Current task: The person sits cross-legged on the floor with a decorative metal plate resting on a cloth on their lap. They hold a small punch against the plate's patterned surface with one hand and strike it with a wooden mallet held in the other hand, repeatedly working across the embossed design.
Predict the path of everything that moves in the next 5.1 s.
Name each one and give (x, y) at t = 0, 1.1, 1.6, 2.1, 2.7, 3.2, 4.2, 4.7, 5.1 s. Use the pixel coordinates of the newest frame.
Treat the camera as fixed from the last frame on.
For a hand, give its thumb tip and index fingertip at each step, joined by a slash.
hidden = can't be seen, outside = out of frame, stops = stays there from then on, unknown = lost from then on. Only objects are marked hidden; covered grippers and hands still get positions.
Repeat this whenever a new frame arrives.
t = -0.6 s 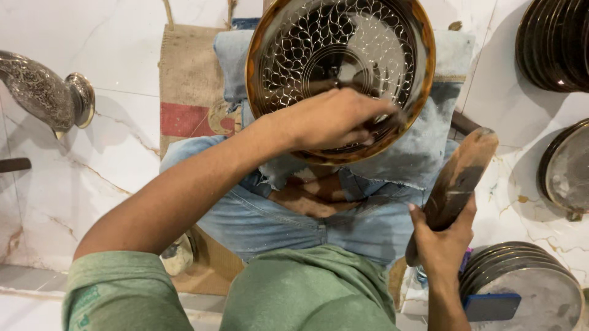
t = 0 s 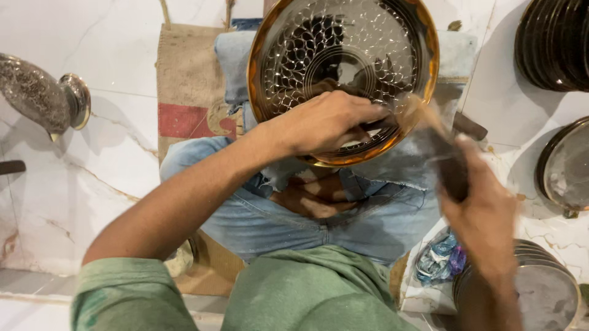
wooden mallet: (444, 158) (346, 64) (451, 98) (468, 174) (506, 148) (394, 89) (395, 78) (511, 113) (462, 161)
small metal punch: (379, 122) (311, 118) (359, 109) (380, 103) (383, 118) (322, 108) (325, 101) (356, 87) (392, 116)
left hand: (360, 134)/(387, 115) (327, 118)/(313, 105) (355, 126)/(365, 98) (371, 124)/(390, 91) (365, 131)/(396, 108) (336, 116)/(324, 98) (340, 111)/(333, 100) (365, 102)/(364, 76) (371, 130)/(402, 103)
right hand: (439, 178)/(481, 138) (411, 102)/(361, 27) (455, 137)/(475, 81) (424, 191)/(477, 162) (445, 168)/(508, 132) (458, 125)/(420, 55) (464, 117)/(420, 41) (459, 151)/(514, 109) (432, 186)/(496, 160)

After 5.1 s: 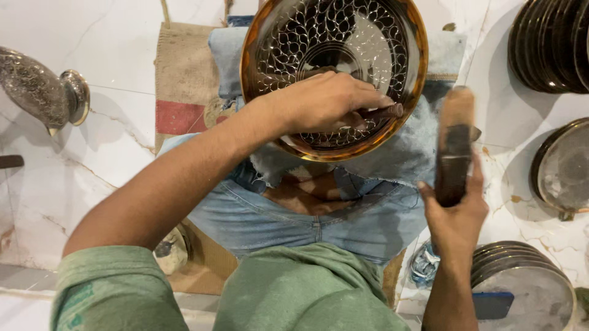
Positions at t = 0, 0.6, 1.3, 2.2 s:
wooden mallet: (454, 161) (472, 120) (367, 95) (420, 96)
small metal punch: (383, 113) (352, 89) (303, 118) (332, 96)
left hand: (362, 128)/(392, 101) (348, 107)/(357, 77) (321, 111)/(304, 105) (335, 93)/(334, 72)
right hand: (425, 185)/(487, 159) (462, 144)/(487, 81) (415, 107)/(331, 61) (467, 139)/(456, 71)

